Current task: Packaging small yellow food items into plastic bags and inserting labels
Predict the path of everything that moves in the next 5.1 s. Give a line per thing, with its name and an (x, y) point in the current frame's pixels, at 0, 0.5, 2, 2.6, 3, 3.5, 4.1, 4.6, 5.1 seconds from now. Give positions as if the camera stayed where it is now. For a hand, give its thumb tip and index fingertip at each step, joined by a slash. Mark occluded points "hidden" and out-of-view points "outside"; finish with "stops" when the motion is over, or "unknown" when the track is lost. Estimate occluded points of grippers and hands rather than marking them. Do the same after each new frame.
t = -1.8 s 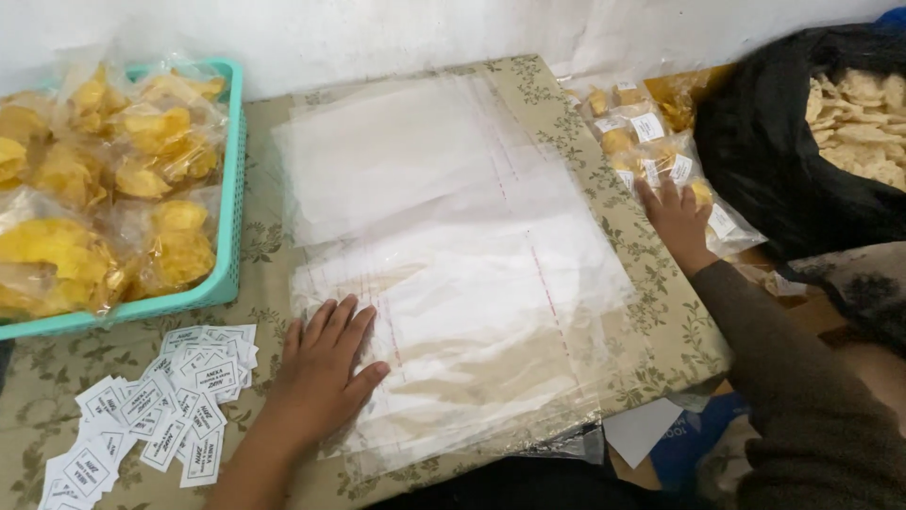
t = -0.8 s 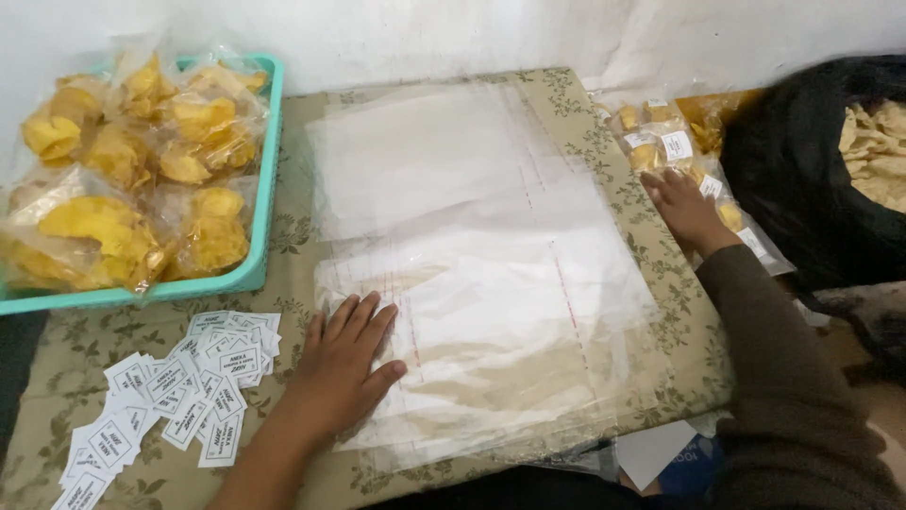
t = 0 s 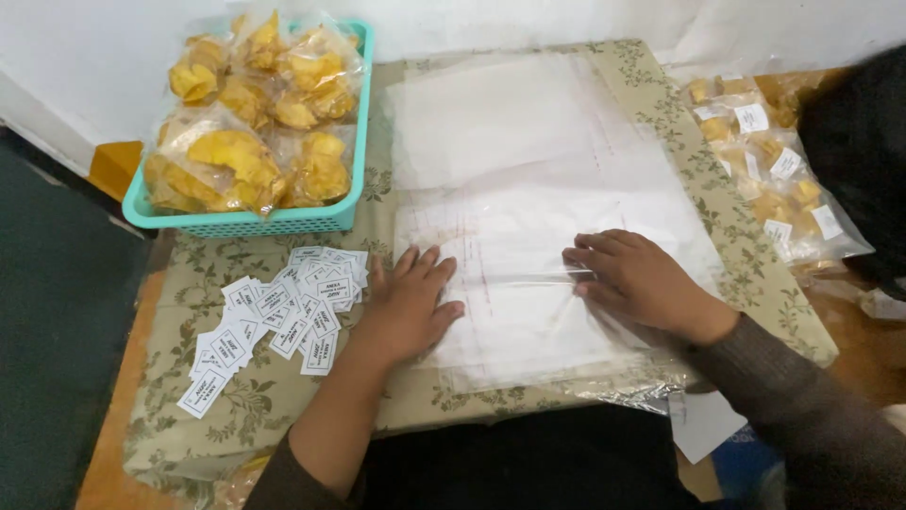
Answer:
small clear packet of yellow chips: (231, 154) (231, 154) (238, 152) (364, 175) (485, 213) (495, 218) (467, 199) (456, 187) (470, 196)
left hand: (459, 306)/(453, 263) (457, 313)/(454, 269) (294, 224)/(267, 154) (359, 204)/(344, 170) (443, 208)/(450, 196) (448, 211)/(457, 206) (404, 194)/(418, 182) (394, 195)/(409, 184) (407, 196)/(429, 194)
right hand: (578, 290)/(567, 254) (602, 338)/(600, 284) (620, 364)/(606, 324) (566, 264)/(538, 208) (522, 202)/(518, 185) (545, 189)/(547, 194) (571, 146)/(572, 142) (638, 89)/(618, 101) (548, 169)/(548, 161)

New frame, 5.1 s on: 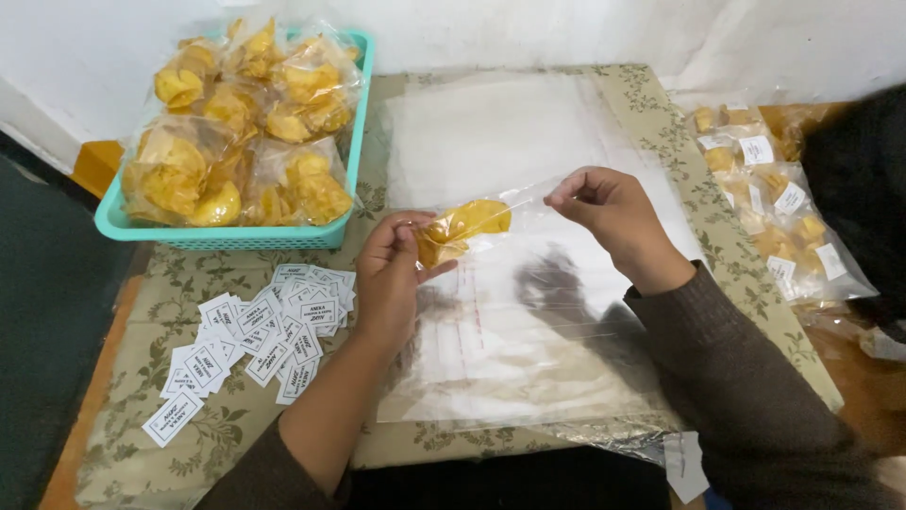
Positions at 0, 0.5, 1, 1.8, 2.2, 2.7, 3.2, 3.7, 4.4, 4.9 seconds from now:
small clear packet of yellow chips: (467, 225) (481, 241) (495, 287) (501, 419) (500, 379) (461, 254) (459, 255) (462, 251) (476, 250) (483, 253)
white printed paper label: hidden hidden hidden (345, 308) (360, 272) (601, 146) (510, 224) (492, 232) (485, 237) (496, 258)
left hand: (400, 224)/(423, 222) (409, 234)/(428, 243) (505, 324)/(508, 307) (510, 478)/(491, 365) (509, 426)/(478, 337) (483, 273)/(444, 242) (479, 269)/(441, 236) (468, 280)/(447, 225) (487, 285)/(459, 240) (498, 300)/(471, 254)
right hand: (550, 202)/(550, 193) (574, 178)/(566, 169) (562, 208)/(560, 220) (335, 337)/(350, 303) (369, 275)/(383, 270) (610, 134)/(618, 121) (556, 191)/(516, 209) (515, 219)/(503, 200) (518, 215)/(511, 204) (527, 216)/(514, 207)

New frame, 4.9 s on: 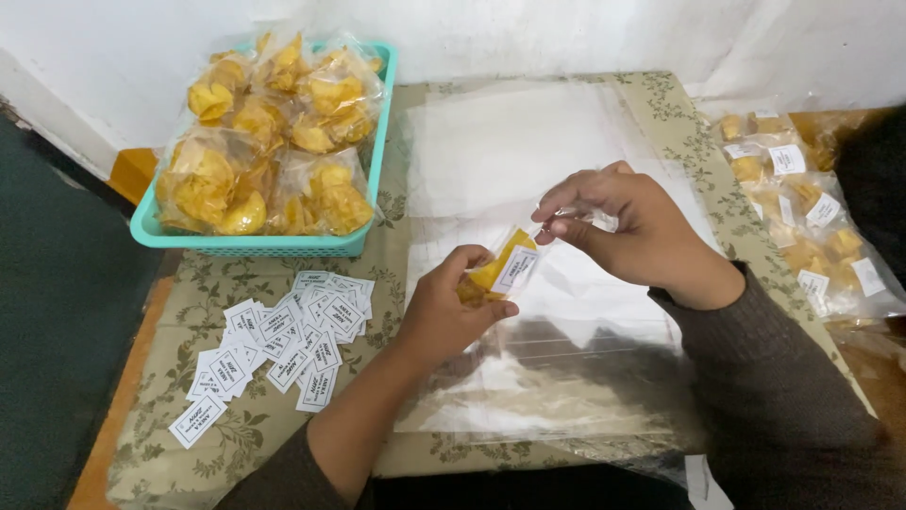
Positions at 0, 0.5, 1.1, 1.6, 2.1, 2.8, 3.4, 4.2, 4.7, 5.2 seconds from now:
small clear packet of yellow chips: (503, 265) (495, 259) (484, 295) (490, 297) (504, 276) (856, 117) (848, 132) (653, 271) (610, 301) (710, 276)
white printed paper label: (515, 271) (500, 262) (488, 297) (508, 294) (525, 283) (890, 128) (895, 139) (732, 236) (622, 302) (721, 272)
large clear plastic bag: (546, 344) (546, 344) (546, 344) (546, 344) (546, 344) (546, 344) (566, 358) (489, 328) (508, 337) (518, 277)
left hand: (516, 312)/(490, 264) (513, 309)/(489, 252) (449, 249)/(461, 258) (476, 266)/(461, 246) (513, 312)/(493, 274) (621, 310)/(682, 310) (668, 301)/(670, 303) (508, 225)/(505, 220) (531, 238)/(533, 242) (432, 178)/(427, 181)
right hand: (547, 230)/(535, 221) (527, 230)/(526, 204) (527, 234)/(518, 243) (508, 265)/(487, 246) (523, 272)/(508, 240) outside outside (709, 239)/(678, 286) (602, 270)/(552, 256) (721, 238)/(645, 230)

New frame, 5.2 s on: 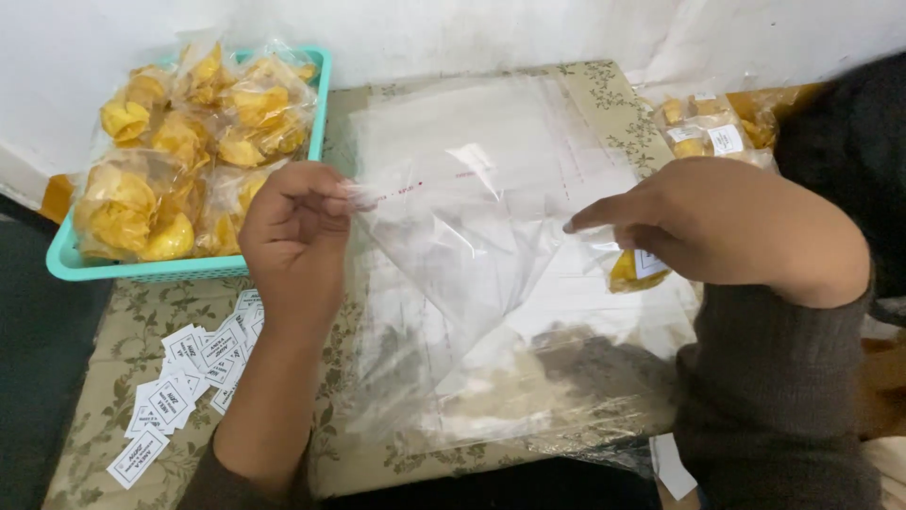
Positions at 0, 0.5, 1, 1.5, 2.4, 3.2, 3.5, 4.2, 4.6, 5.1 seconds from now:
small clear packet of yellow chips: (640, 266) (549, 229) (465, 221) (401, 354) hidden (444, 304) (445, 311) (450, 291) (436, 308) (443, 308)
white printed paper label: (650, 262) (587, 230) (490, 238) (417, 353) hidden (445, 309) (448, 322) (449, 294) (446, 307) (448, 299)
large clear plastic bag: (453, 283) (462, 321) (462, 335) (453, 359) (496, 367) (531, 353) (529, 354) (535, 346) stops
left hand: (341, 193)/(339, 196) (438, 233)/(444, 237) (467, 255)/(472, 255) (552, 313)/(553, 320) (488, 359)/(504, 289) (461, 351)/(440, 255) (466, 352)/(440, 257) (463, 335)/(437, 261) (444, 342)/(434, 277) (453, 328)/(450, 269)
right hand: (646, 228)/(577, 225) (611, 187)/(601, 173) (515, 220)/(497, 206) (460, 278)/(436, 278) (479, 292)/(433, 293) (465, 296)/(449, 296) (456, 301)/(448, 301) (468, 290)/(469, 289) (467, 295)/(461, 290) (487, 289)/(466, 274)

